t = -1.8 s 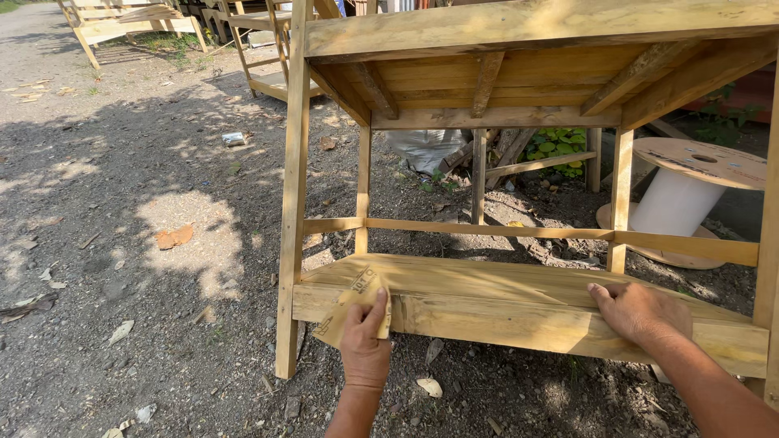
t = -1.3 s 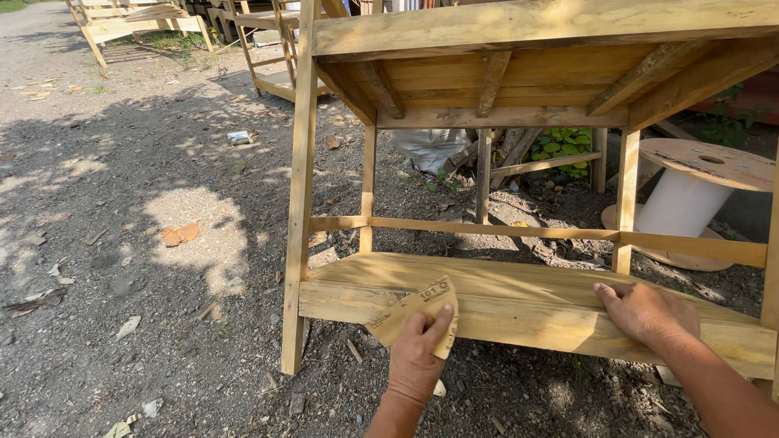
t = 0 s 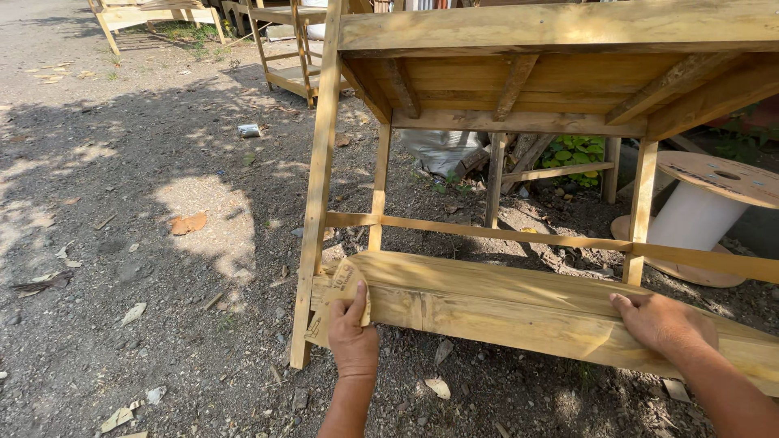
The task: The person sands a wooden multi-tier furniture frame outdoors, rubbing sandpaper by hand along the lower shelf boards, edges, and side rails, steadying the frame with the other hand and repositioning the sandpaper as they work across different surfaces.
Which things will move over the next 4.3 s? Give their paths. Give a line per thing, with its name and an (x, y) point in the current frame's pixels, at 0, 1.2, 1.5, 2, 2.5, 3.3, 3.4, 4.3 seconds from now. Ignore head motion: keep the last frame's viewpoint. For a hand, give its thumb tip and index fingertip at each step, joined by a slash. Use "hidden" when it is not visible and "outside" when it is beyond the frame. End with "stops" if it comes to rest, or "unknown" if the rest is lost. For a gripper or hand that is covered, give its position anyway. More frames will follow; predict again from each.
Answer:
tan and black sandpaper sheet: (337, 299) (306, 299) (489, 331) (434, 313) (396, 314) (466, 327) (439, 319) (482, 313)
left hand: (370, 315)/(373, 277) (338, 313)/(332, 272) (504, 362)/(528, 329) (460, 336)/(464, 298) (423, 331)/(423, 292) (492, 348)/(495, 315) (460, 337)/(467, 309) (503, 342)/(523, 314)
right hand: (610, 296)/(632, 319) (612, 299)/(626, 318) (613, 298)/(625, 308) (605, 298)/(615, 309) (597, 296)/(627, 321) (601, 300)/(609, 307) (601, 297)/(619, 317) (599, 298)/(625, 336)

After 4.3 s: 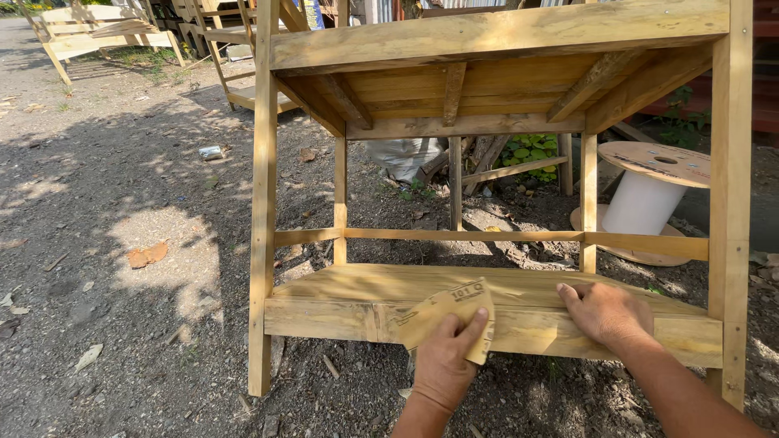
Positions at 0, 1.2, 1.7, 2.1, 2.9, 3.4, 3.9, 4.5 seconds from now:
tan and black sandpaper sheet: (448, 316) (521, 295) (512, 314) (441, 330) (510, 335) (481, 334) (431, 336) (507, 307)
left hand: (471, 343)/(487, 313) (404, 327)/(393, 290) (393, 346)/(398, 293) (386, 335)/(400, 298) (389, 344)/(393, 296) (382, 346)/(385, 293) (379, 335)/(382, 290) (378, 344)/(383, 294)
right hand: (561, 290)/(589, 323) (519, 326)/(524, 319) (537, 355)/(493, 288) (450, 358)/(411, 323) (511, 358)/(489, 322) (472, 359)/(462, 325) (444, 361)/(413, 332) (489, 333)/(499, 330)

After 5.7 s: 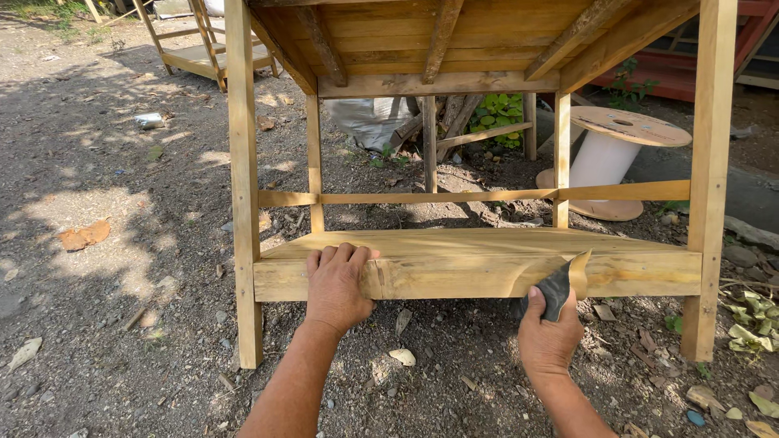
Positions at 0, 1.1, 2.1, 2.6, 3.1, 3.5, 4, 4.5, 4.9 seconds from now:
tan and black sandpaper sheet: (560, 286) (554, 285) (599, 307) (778, 264) (676, 320) (678, 275) (681, 262) (675, 222) (671, 237)
left hand: (365, 302)/(371, 255) (423, 292)/(398, 258) (493, 248)/(464, 255) (491, 248)/(465, 258) (491, 247)/(464, 258) (498, 248)/(471, 259) (499, 247)/(474, 257) (574, 250)/(538, 267) (594, 248)/(551, 268)
right hand: (534, 286)/(548, 282) (536, 298)/(546, 294) (607, 300)/(620, 291) (720, 289)/(723, 279) (656, 340)/(678, 314) (659, 301)/(677, 276) (660, 291)/(672, 262) (653, 254)/(663, 225) (650, 270)/(658, 238)

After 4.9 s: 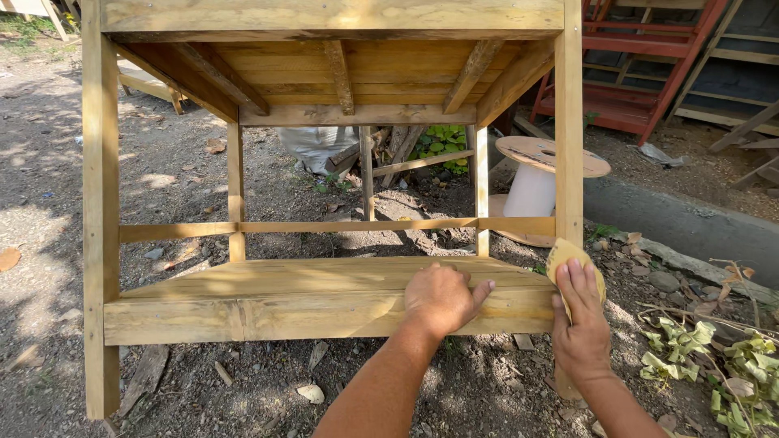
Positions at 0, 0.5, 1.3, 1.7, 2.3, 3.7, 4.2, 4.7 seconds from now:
tan and black sandpaper sheet: (572, 268) (577, 337) (580, 356) (576, 291) (577, 314) (521, 371) (550, 370) (506, 372)
right hand: (556, 300)/(560, 269) (552, 364)/(551, 328) (552, 374)/(556, 340) (557, 317)/(556, 283) (560, 337)/(553, 303) (503, 393)/(495, 364) (541, 383)/(535, 360) (512, 384)/(505, 381)

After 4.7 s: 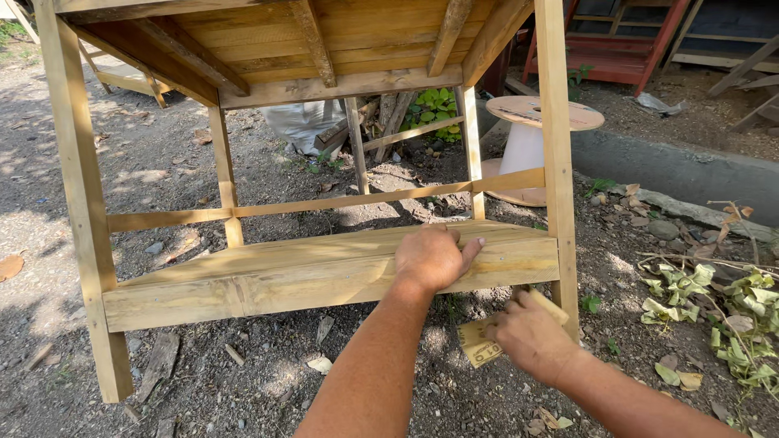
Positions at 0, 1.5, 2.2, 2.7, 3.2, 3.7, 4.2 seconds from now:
tan and black sandpaper sheet: (509, 328) (514, 340) (529, 324) (507, 339) (543, 382) (627, 285) (574, 292)
right hand: (515, 339)/(508, 337) (528, 349)/(508, 334) (540, 335)/(520, 313) (528, 347)/(517, 332) (546, 388)/(558, 382) (626, 303)/(627, 283) (572, 315)/(571, 309)

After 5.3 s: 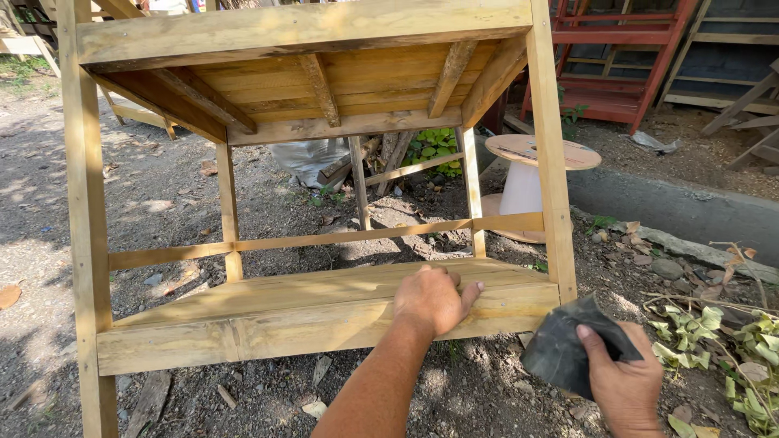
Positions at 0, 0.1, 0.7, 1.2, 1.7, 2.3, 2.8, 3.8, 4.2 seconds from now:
tan and black sandpaper sheet: (575, 347) (638, 297) (553, 210) (555, 243) (557, 268) (568, 325) (607, 312) (605, 317) (602, 324)
left hand: (482, 282)/(453, 301) (484, 283)/(455, 299) (484, 283)/(460, 294) (502, 317)/(464, 292) stops
right hand: (585, 332)/(592, 331) (643, 315)/(652, 315) (551, 246)/(555, 213) (550, 278)/(557, 243) (555, 303)/(556, 269) (567, 351)/(571, 320) (592, 320)/(586, 315) (592, 328)/(583, 333) (593, 327)/(585, 334)

